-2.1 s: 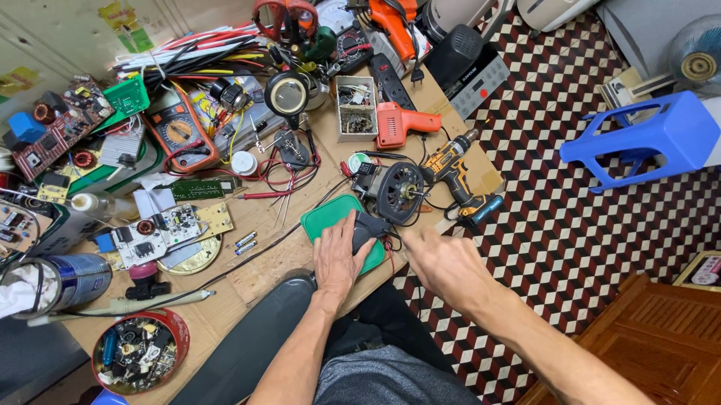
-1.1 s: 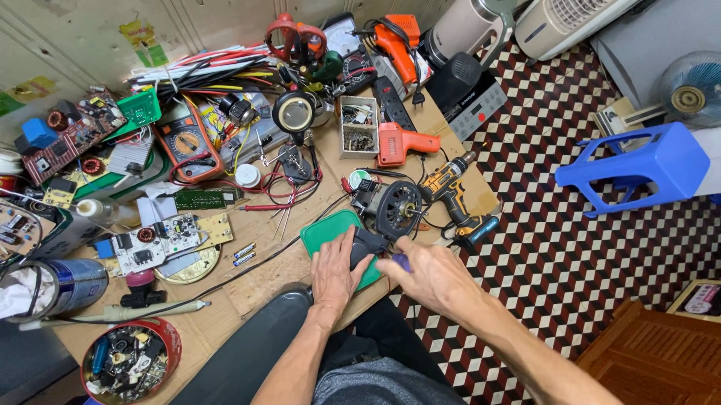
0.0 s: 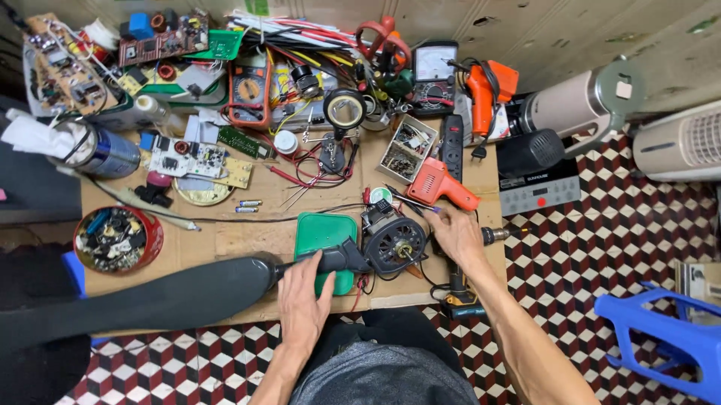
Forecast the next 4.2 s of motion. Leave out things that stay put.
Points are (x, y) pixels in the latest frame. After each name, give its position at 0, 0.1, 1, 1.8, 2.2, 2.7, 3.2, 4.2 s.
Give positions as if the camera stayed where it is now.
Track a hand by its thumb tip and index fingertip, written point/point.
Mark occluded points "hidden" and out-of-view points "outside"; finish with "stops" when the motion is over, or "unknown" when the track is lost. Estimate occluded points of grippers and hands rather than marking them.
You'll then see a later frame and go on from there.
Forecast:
purple-handled screwdriver: (431, 209) (451, 206) stops
fan motor with black round plate: (393, 241) (393, 238) (392, 223) (390, 221) (423, 197) (422, 204) (423, 202) (423, 188)
dark grey fan stand: (158, 300) (157, 300) (157, 290) (162, 297) (171, 287) (185, 280) (182, 275) (185, 272)
left hand: (333, 276)/(318, 252) (335, 283)/(327, 277) (345, 242)/(355, 249) (359, 241)/(352, 250) (363, 242)/(360, 247) (367, 240)/(365, 246) (365, 244)/(358, 252) (351, 237)/(361, 249)
right hand: (428, 216)/(440, 211) (406, 204)/(424, 216) (396, 224)/(392, 207) (400, 226)/(392, 204) (435, 199)/(428, 185) (432, 212)/(431, 189) (434, 211)/(432, 192) (379, 240)/(382, 246)

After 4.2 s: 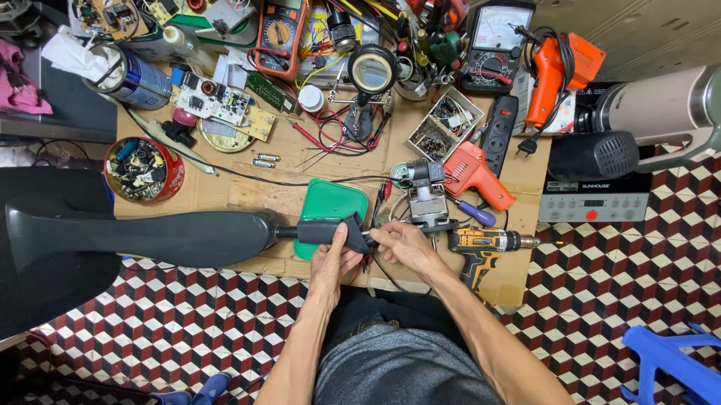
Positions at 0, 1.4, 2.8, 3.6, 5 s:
small black plastic pivot joint: (373, 240) (385, 238) (398, 228) (396, 231) (386, 245)
left hand: (342, 226)/(352, 239) (338, 227)/(348, 234) (367, 252)/(371, 241) (380, 246)/(382, 230) (354, 259)/(359, 261)
right hand: (373, 234)/(377, 238) (392, 234)/(383, 239) (416, 232)/(408, 235) (414, 232)/(408, 233) (396, 253)/(393, 242)

